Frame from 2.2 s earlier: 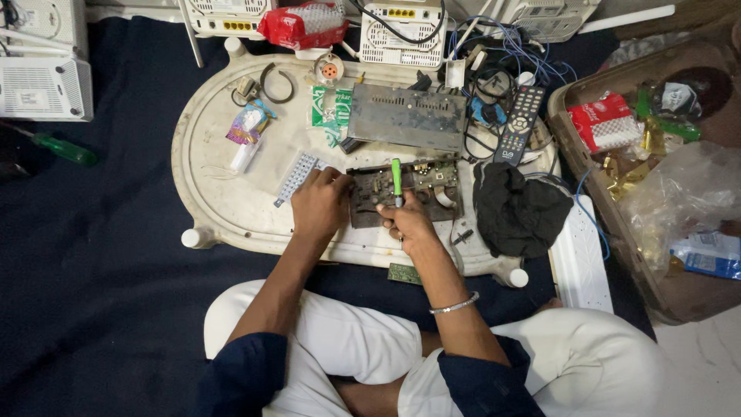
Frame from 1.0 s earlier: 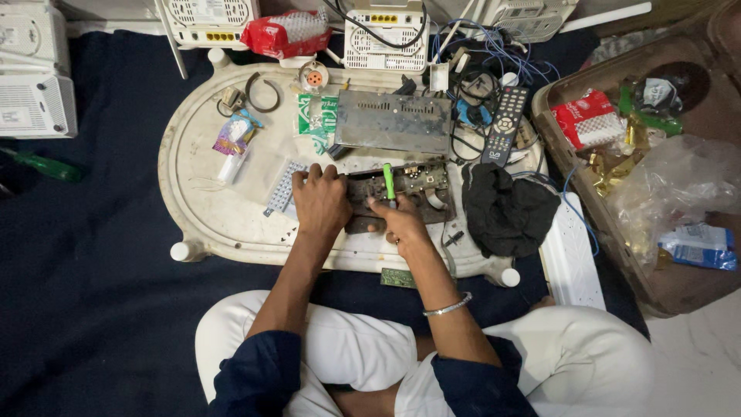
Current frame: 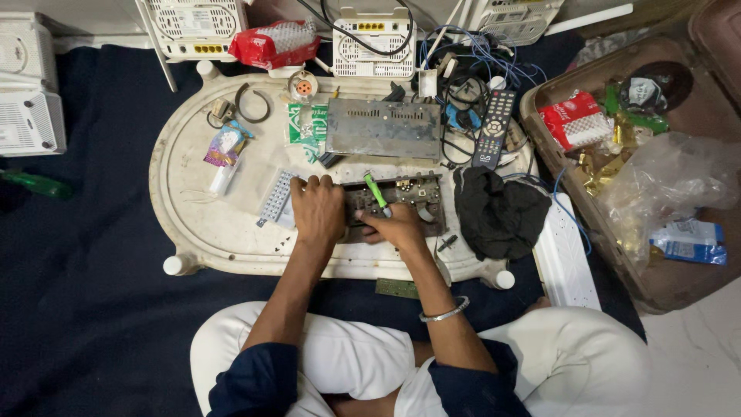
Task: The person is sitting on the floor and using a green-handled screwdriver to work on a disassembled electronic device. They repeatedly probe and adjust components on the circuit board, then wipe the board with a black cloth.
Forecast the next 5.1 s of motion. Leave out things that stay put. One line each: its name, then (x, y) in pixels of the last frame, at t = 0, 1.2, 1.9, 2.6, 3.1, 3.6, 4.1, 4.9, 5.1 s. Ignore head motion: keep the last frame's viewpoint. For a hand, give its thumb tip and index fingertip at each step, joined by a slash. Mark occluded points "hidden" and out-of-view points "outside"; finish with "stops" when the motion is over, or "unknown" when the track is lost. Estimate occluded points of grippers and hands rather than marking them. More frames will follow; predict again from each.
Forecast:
green-handled screwdriver: (381, 200) (386, 200) (387, 200) (400, 177) (389, 184) (398, 190) (390, 190) stops
left hand: (331, 207)/(333, 203) (330, 204)/(332, 197) (333, 203)/(336, 193) (352, 211)/(330, 196) (350, 216)/(338, 197) (335, 201)/(332, 193) (336, 197)/(333, 194) (334, 204)/(337, 192) (338, 209)/(338, 193)
right hand: (359, 213)/(366, 219) (365, 214)/(373, 210) (367, 212)/(371, 213) (391, 187)/(392, 193) (367, 189)/(369, 185) (376, 198)/(381, 196) (368, 195)/(372, 192) (367, 193)/(376, 192) (367, 193)/(379, 194)

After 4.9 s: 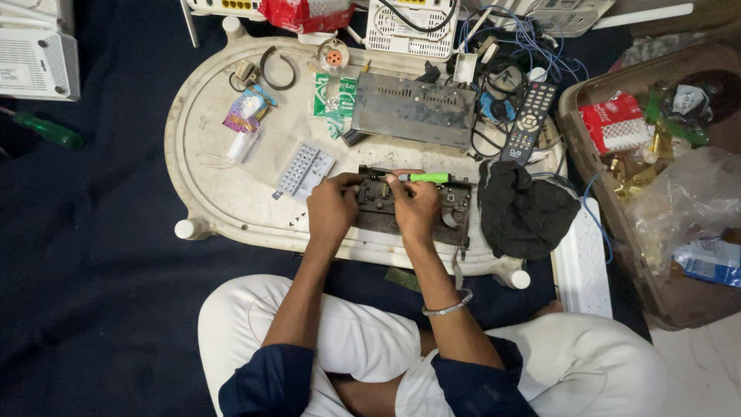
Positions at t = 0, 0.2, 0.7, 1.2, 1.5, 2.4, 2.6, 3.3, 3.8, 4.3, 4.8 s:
green-handled screwdriver: (413, 177) (414, 177) (415, 177) (416, 179) (416, 179) (404, 168) (387, 187) stops
left hand: (354, 186)/(359, 175) (358, 192)/(360, 176) (374, 204)/(360, 178) (379, 207)/(366, 178) (376, 207)/(365, 178) (358, 202)/(356, 171) (366, 209)/(357, 176) (364, 215)/(362, 181) stops
right hand: (389, 178)/(397, 178) (389, 178)/(400, 181) (392, 179)/(395, 179) (393, 180)/(394, 179) (393, 179)/(395, 176) (401, 176)/(397, 168) (366, 213)/(381, 178) stops

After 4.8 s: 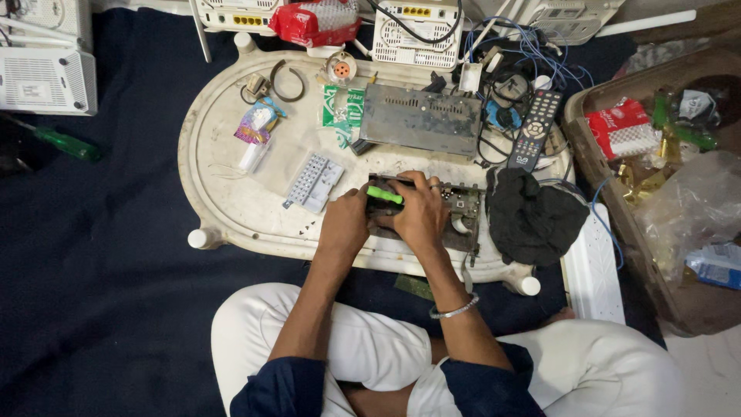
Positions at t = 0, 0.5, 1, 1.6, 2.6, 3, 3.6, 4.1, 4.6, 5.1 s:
green-handled screwdriver: (394, 198) (394, 198) (395, 198) (396, 197) (394, 199) (398, 193) (405, 192) (403, 191) (401, 191) (415, 184)
left hand: (374, 223)/(368, 186) (370, 222)/(366, 203) (366, 219)/(366, 187) (372, 220)/(368, 192) (376, 236)/(373, 174) (376, 220)/(365, 171) (372, 187)/(377, 189) (369, 189)/(378, 194) stops
right hand: (375, 223)/(388, 184) (374, 225)/(389, 184) (376, 223)/(388, 187) (371, 221)/(391, 189) (382, 226)/(392, 191) (378, 228)/(396, 188) (383, 228)/(397, 186) (379, 226)/(396, 186) (378, 228)/(396, 187) (389, 195)/(407, 180)

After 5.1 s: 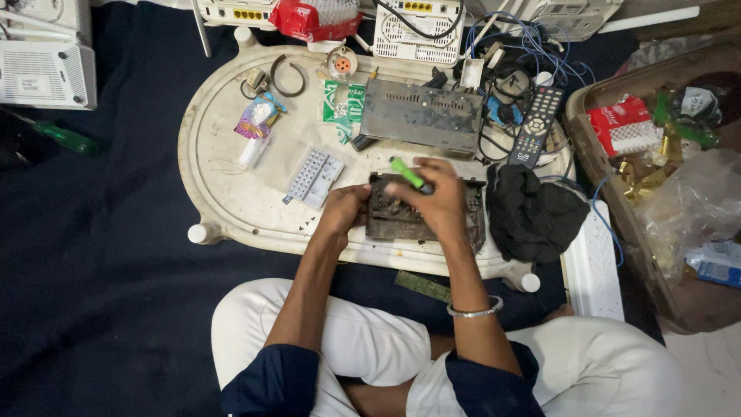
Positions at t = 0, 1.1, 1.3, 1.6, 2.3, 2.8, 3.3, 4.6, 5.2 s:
green-handled screwdriver: (416, 180) (441, 166) (443, 164) (427, 167) (422, 168) (423, 169) (423, 171) (421, 172) (418, 176)
left hand: (366, 187)/(375, 193) (386, 227)/(384, 173) (394, 227)/(387, 170) (389, 225)/(384, 180) stops
right hand: (390, 191)/(408, 176) (418, 170)/(425, 163) (420, 169)/(426, 162) (405, 172)/(409, 164) (401, 175)/(407, 170) (401, 176)/(408, 169) (401, 177)/(409, 172) (398, 176)/(406, 171) (394, 177)/(405, 176)

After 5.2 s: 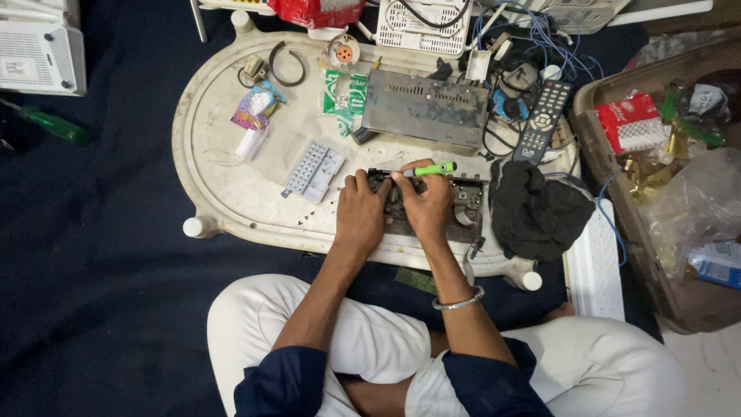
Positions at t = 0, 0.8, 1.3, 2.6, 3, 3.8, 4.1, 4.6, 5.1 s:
green-handled screwdriver: (419, 171) (456, 161) (501, 154) (453, 190) (447, 188) (449, 188) stops
small green and brown circuit board: (394, 199) (401, 197) (398, 188) (426, 202) (423, 206) (420, 207) (421, 206) (422, 204) (425, 212)
open metal device chassis: (424, 206) (424, 206) (419, 198) (414, 187) stops
left hand: (388, 218)/(390, 176) (387, 219)/(393, 176) (385, 208)/(396, 158) (389, 198)/(401, 183) (401, 192)/(403, 187) (403, 200)/(399, 188) (410, 216)/(403, 183) (402, 211)/(404, 180) (412, 220)/(408, 196)
right hand: (395, 172)/(406, 171) (435, 157)/(442, 155) (480, 155)/(482, 146) (431, 202)/(436, 187) (427, 206)/(433, 186) (435, 195)/(433, 189) (436, 196)/(433, 190) (437, 194)/(435, 187) (435, 197)/(435, 198)

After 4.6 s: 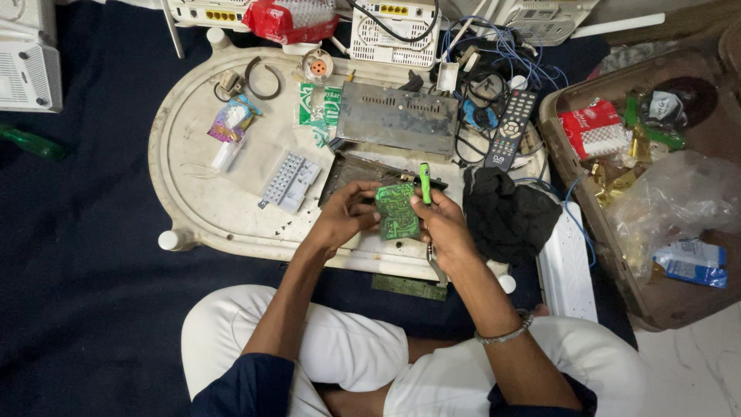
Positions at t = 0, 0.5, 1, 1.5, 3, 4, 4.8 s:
green-handled screwdriver: (426, 193) (426, 198) (424, 197) (470, 182) (438, 188) (450, 179) (446, 172)
small green and brown circuit board: (397, 212) (401, 220) (398, 218) (389, 215) (376, 206) (375, 199) (378, 209)
left hand: (378, 219)/(379, 189) (388, 228)/(384, 204) (383, 212)/(383, 211) (372, 200)/(378, 190) (361, 185)/(386, 192) (356, 172)/(380, 188) (363, 182)/(378, 199)
right hand: (411, 202)/(409, 195) (409, 205)/(410, 206) (405, 207)/(411, 203) (473, 176)/(456, 179) (413, 190)/(425, 179) (423, 186)/(435, 174) (409, 188)/(435, 170)

